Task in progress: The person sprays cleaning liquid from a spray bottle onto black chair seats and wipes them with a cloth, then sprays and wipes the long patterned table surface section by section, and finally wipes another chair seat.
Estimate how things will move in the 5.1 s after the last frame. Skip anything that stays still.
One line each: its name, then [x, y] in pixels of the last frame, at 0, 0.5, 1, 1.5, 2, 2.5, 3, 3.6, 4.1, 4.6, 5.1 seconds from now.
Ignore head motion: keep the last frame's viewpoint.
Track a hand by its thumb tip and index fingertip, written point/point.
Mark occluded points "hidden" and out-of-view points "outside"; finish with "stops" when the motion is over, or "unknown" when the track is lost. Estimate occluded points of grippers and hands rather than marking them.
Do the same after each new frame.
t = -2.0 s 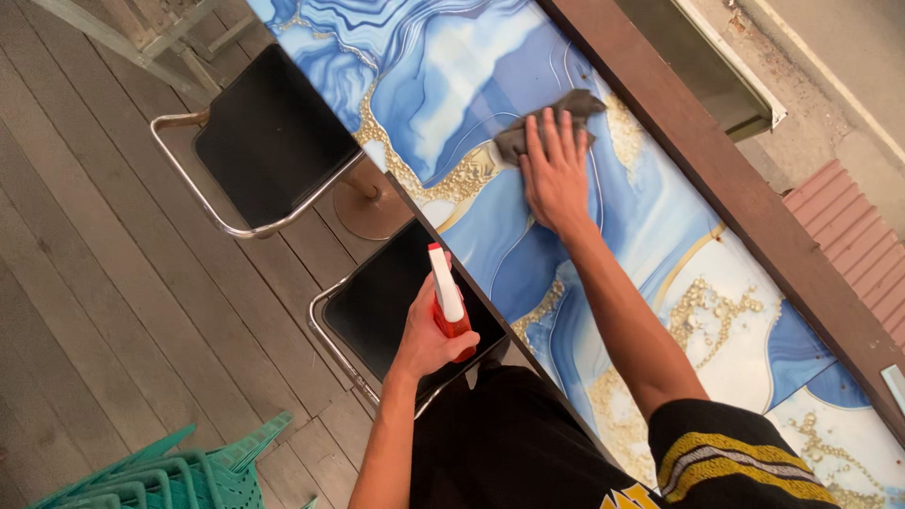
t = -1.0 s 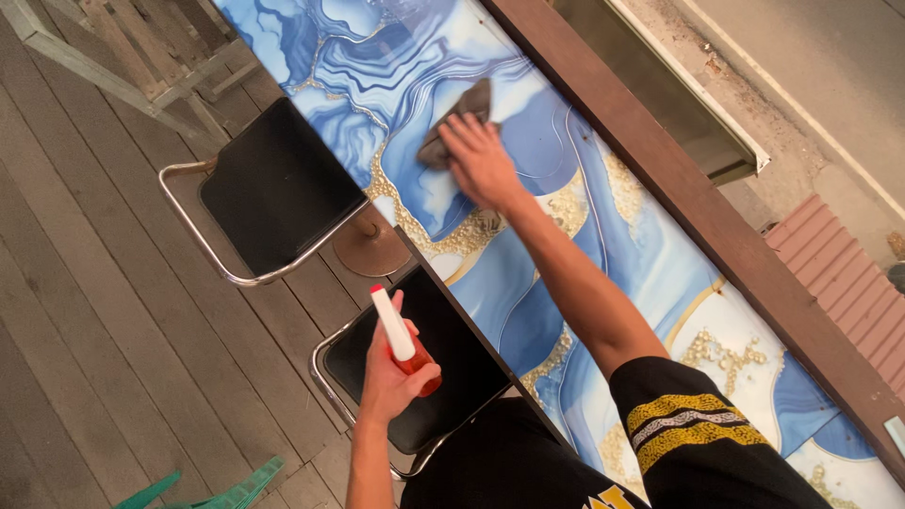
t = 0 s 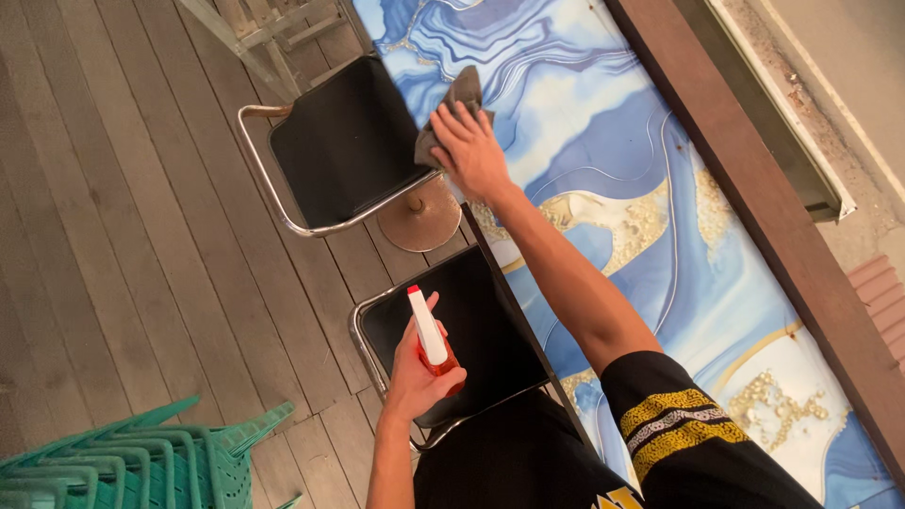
red spray bottle with white nozzle: [436, 355] [463, 352] [488, 354] [482, 358] [490, 370] [486, 362] [494, 381] [495, 385] [485, 375] [481, 365] [487, 376]
dark gray cloth: [450, 122] [588, 308] [642, 142] [560, 275] [557, 156] [691, 223] [542, 281] [537, 219] [696, 245] [610, 324] [588, 206]
left hand: [461, 374]/[447, 330] [483, 379]/[471, 299] [507, 385]/[504, 312] [498, 387]/[500, 332] [505, 395]/[510, 343] [499, 388]/[505, 338] [506, 408]/[513, 365] [511, 412]/[510, 377] [511, 385]/[498, 365] [503, 370]/[493, 354] [507, 384]/[499, 370]
right hand: [431, 150]/[432, 110] [587, 351]/[572, 320] [622, 162]/[630, 129] [565, 315]/[546, 281] [551, 200]/[541, 158] [675, 264]/[671, 226] [542, 329]/[527, 290] [528, 268]/[523, 221] [673, 274]/[687, 234] [610, 365]/[597, 327] [579, 246]/[571, 204]

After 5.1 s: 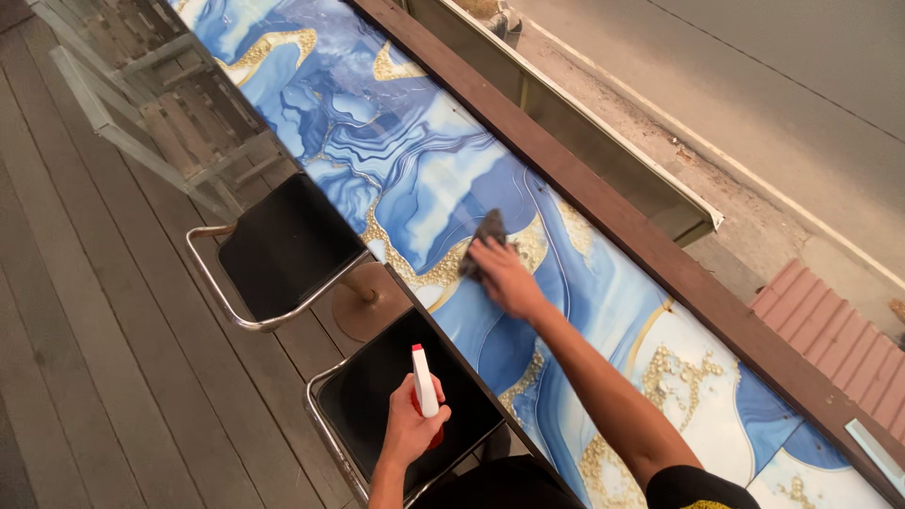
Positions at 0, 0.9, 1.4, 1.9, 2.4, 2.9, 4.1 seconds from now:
red spray bottle with white nozzle: [427, 406] [428, 410] [443, 420] [445, 431] [423, 443] [417, 458] [451, 490]
dark gray cloth: [485, 246] [468, 273] [586, 262] [685, 372] [508, 370] [691, 436] [520, 441]
left hand: [447, 410]/[437, 398] [455, 409]/[438, 404] [474, 415]/[453, 414] [475, 434]/[457, 429] [451, 452]/[434, 443] [445, 468]/[426, 458] outside/[461, 498]
right hand: [487, 280]/[471, 247] [477, 308]/[457, 276] [576, 288]/[571, 254] [669, 402]/[672, 364] [495, 406]/[490, 367] [656, 432]/[700, 425] [493, 473]/[496, 432]

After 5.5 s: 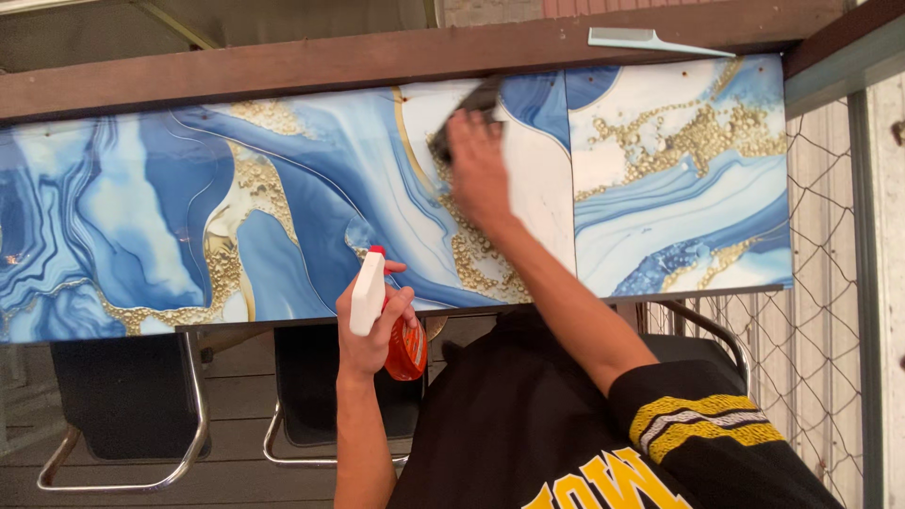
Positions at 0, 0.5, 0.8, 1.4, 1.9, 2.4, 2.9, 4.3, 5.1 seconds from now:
red spray bottle with white nozzle: [392, 320] [395, 303] [396, 300] [422, 271] [572, 261] [675, 286] [675, 287] [750, 287] [773, 321]
dark gray cloth: [467, 120] [559, 102] [631, 112] [556, 149] [583, 149] [571, 159] [560, 176] [672, 124] [730, 149]
left hand: [409, 290]/[404, 266] [418, 276]/[411, 253] [422, 272]/[413, 249] [445, 246]/[436, 222] [614, 251]/[597, 200] [606, 215]/[600, 186] [559, 234]/[560, 213] [675, 151]/[694, 116] [727, 176]/[759, 143]
right hand: [466, 158]/[457, 118] [558, 140]/[551, 101] [605, 142]/[618, 108] [543, 195]/[531, 164] [545, 289]/[581, 197] [651, 268]/[682, 218] [656, 263]/[673, 219] [728, 267]/[747, 227] [750, 295]/[774, 260]

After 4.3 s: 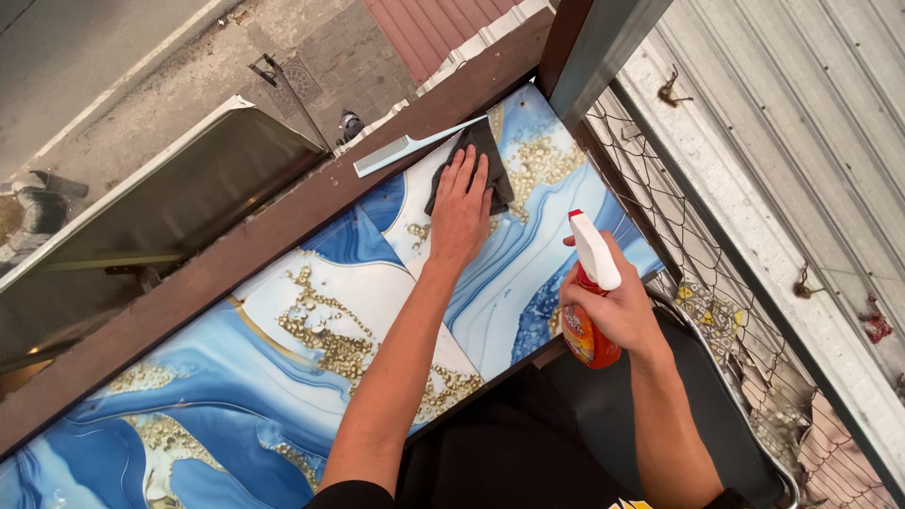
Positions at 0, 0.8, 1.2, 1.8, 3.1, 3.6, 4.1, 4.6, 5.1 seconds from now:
red spray bottle with white nozzle: [593, 300] [628, 320] [616, 328] [666, 419] [691, 415] [676, 401] [671, 400] [669, 393] [680, 388]
dark gray cloth: [472, 170] [534, 161] [511, 246] [524, 184] [554, 296] [601, 285] [562, 202] [535, 233] [571, 307]
left hand: [489, 190]/[483, 156] [547, 185]/[553, 146] [517, 273]/[526, 235] [535, 213]/[539, 173] [553, 326]/[575, 293] [595, 311]/[622, 286] [576, 226]/[578, 186] [538, 261]/[546, 227] [563, 335]/[585, 309]
right hand: [566, 291]/[563, 245] [598, 305]/[601, 262] [578, 305]/[584, 273] [632, 396]/[637, 366] [658, 390]/[668, 354] [643, 375]/[654, 340] [638, 376]/[647, 341] [636, 370]/[644, 335] [648, 364]/[658, 328]

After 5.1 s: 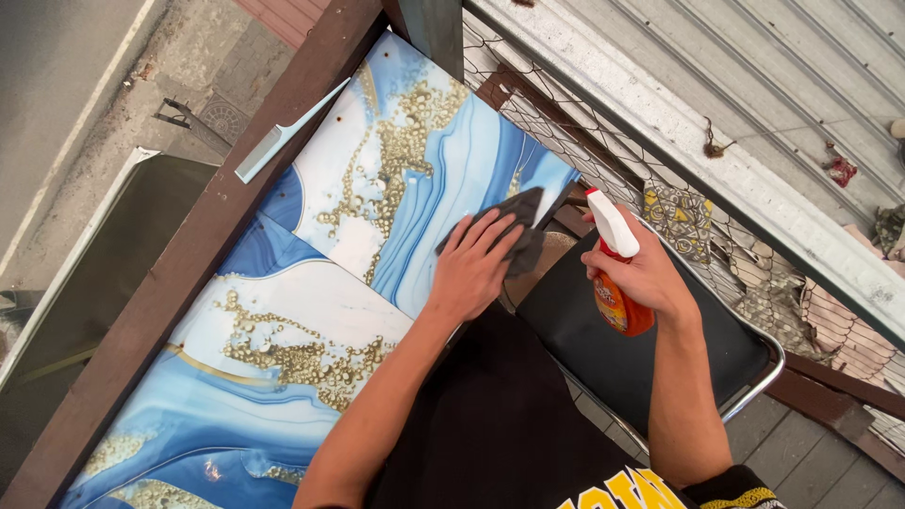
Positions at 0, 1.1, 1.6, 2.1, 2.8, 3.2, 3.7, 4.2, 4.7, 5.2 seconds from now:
red spray bottle with white nozzle: [619, 271] [609, 277] [623, 278] [600, 280] [479, 345] [487, 356] [499, 315] [479, 306] [495, 302] [500, 302]
dark gray cloth: [501, 232] [488, 251] [545, 189] [479, 262] [358, 406] [266, 438] [318, 280] [280, 363] [369, 318] [269, 318]
left hand: [505, 263]/[515, 229] [498, 286]/[513, 251] [555, 219]/[570, 180] [502, 285]/[509, 252] [387, 400]/[371, 380] [297, 434]/[268, 422] [354, 274]/[321, 250] [314, 366]/[285, 346] [415, 319]/[389, 287] [301, 306]/[263, 297]
right hand: [584, 260]/[584, 222] [575, 264]/[573, 231] [587, 265]/[588, 228] [561, 273]/[554, 240] [447, 351]/[430, 322] [457, 367]/[436, 340] [469, 323]/[444, 298] [454, 320]/[429, 293] [467, 311]/[443, 284] [473, 312]/[446, 283]

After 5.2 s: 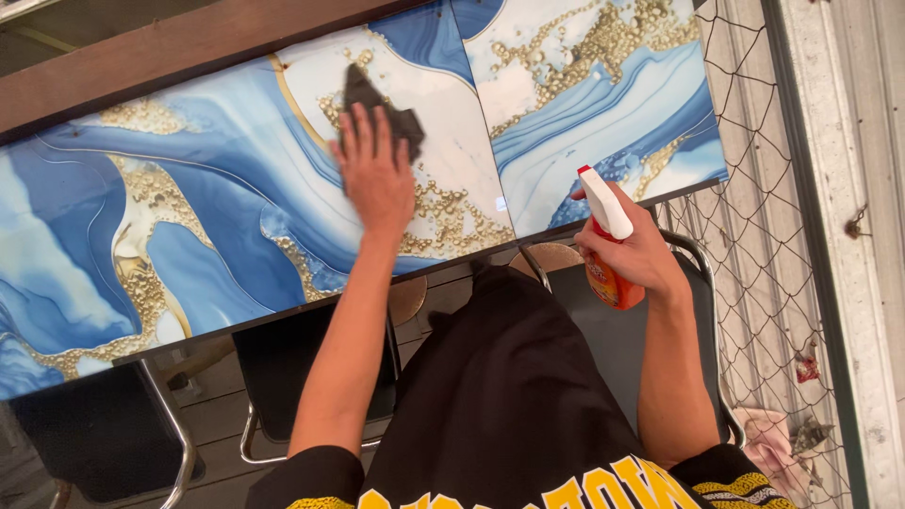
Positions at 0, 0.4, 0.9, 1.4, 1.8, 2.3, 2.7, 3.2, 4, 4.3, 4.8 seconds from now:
red spray bottle with white nozzle: [611, 246] [601, 230] [578, 181] [565, 135] [545, 158] [392, 152] [306, 269] [243, 366] [244, 370] [237, 360] [247, 375]
dark gray cloth: [376, 122] [472, 188] [312, 76] [391, 122] [341, 74] [322, 72] [368, 79] [264, 250] [263, 256] [224, 108] [243, 246]
left hand: [405, 135]/[376, 102] [482, 219]/[484, 178] [340, 89]/[305, 61] [420, 164]/[407, 119] [383, 98]/[352, 61] [448, 199]/[376, 131] [355, 277]/[294, 254] [311, 340]/[234, 342] [304, 353]/[231, 356] [292, 351]/[228, 347] [298, 362]/[239, 367]
right hand: [577, 240]/[572, 199] [570, 225]/[565, 186] [542, 183]/[527, 143] [529, 141]/[514, 100] [511, 163]/[496, 122] [359, 164]/[344, 83] [357, 117]/[350, 63] [290, 282]/[249, 258] [294, 274]/[247, 259] [241, 139]/[204, 105] [280, 262]/[226, 254]

